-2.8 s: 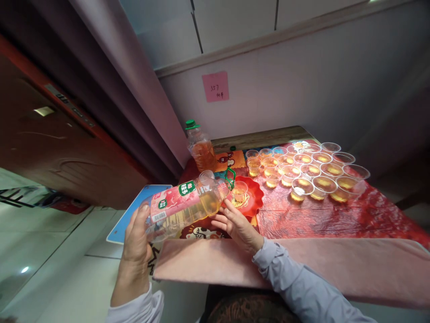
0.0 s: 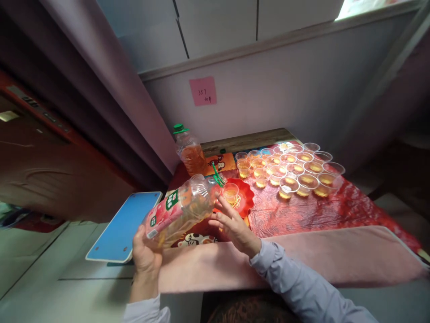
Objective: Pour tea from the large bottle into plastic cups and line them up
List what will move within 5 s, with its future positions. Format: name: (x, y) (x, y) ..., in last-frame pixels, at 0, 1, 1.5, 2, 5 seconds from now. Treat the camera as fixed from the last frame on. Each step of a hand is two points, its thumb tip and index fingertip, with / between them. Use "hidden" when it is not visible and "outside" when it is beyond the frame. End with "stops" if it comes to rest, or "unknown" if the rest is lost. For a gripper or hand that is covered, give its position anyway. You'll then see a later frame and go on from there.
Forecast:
large open tea bottle with pink label and green handle: (180, 210) hidden hidden (166, 212) hidden
clear plastic cup: (230, 194) (230, 194) (229, 194) (253, 188) (268, 192)
clear plastic cup: (198, 182) (198, 182) (198, 182) (198, 182) (219, 181)
right hand: (214, 213)/(214, 193) (234, 199)/(234, 184) (228, 199)/(228, 181) (249, 192)/(250, 169) (220, 186)/(222, 187)

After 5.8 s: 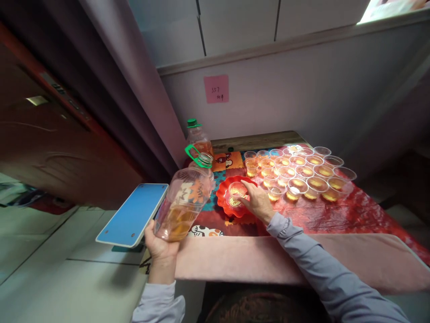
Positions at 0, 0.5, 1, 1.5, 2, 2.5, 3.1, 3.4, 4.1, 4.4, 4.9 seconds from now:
left hand: (153, 218)/(161, 211) (147, 212)/(157, 207) (148, 211)/(156, 205) (148, 208)/(151, 204) (149, 205)/(151, 203) (149, 203)/(150, 203) stops
right hand: (237, 196)/(240, 182) (241, 192)/(244, 179) (221, 215)/(221, 195) stops

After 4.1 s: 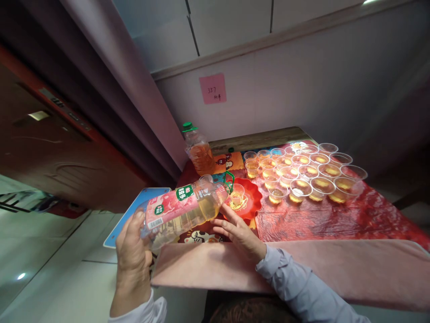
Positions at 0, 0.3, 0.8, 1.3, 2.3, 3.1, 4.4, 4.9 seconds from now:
large open tea bottle with pink label and green handle: (184, 210) (184, 210) (183, 210) (183, 211) (184, 211) (184, 211) hidden (171, 211)
right hand: (219, 222)/(216, 201) (218, 222)/(216, 201) (218, 223)/(217, 202) (218, 223)/(216, 202) (218, 223)/(217, 202) (219, 223)/(217, 202) (226, 208)/(225, 192) (232, 197)/(234, 180)

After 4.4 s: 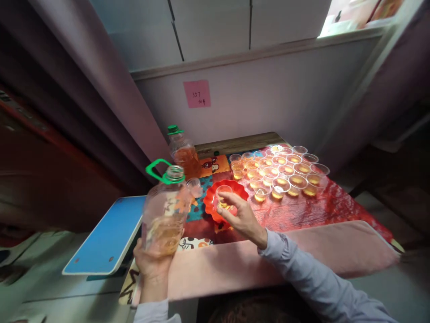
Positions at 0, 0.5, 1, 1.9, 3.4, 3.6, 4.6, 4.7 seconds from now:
clear plastic cup: (224, 196) (223, 195) (221, 195) (317, 195) (225, 161) (225, 161) (306, 198) (302, 200)
right hand: (216, 210)/(215, 194) (221, 199)/(221, 182) (218, 201)/(219, 179) (307, 192)/(326, 174) (223, 163)/(226, 155) (223, 162)/(226, 156) (297, 195)/(306, 192) (294, 195)/(302, 193)

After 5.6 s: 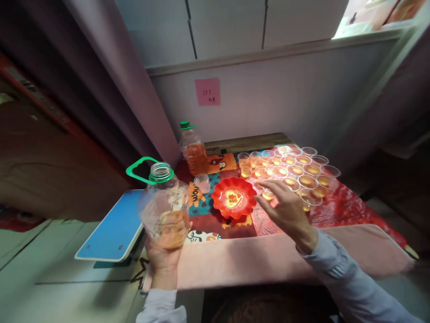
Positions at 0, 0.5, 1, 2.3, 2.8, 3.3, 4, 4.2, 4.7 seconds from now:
large open tea bottle with pink label and green handle: (165, 209) (165, 209) (164, 211) (165, 211) (167, 212) (166, 211) (166, 211) (172, 208) (183, 214)
clear plastic cup: (202, 184) (201, 184) (201, 182) (204, 175) (203, 179) (222, 173) (232, 192) stops
left hand: (148, 230)/(162, 214) (148, 231)/(163, 215) (147, 231)/(163, 213) (147, 233)/(165, 216) (147, 235)/(164, 217) (147, 229)/(164, 217) (149, 229)/(164, 217) (147, 229)/(159, 217) (142, 227)/(151, 217)
right hand: (256, 194)/(256, 184) (204, 186)/(202, 184) (204, 184)/(202, 188) (207, 177)/(205, 179) (206, 184)/(203, 179) (223, 179)/(224, 179) (237, 201)/(233, 192) (229, 213)/(228, 202) (221, 218)/(227, 191)

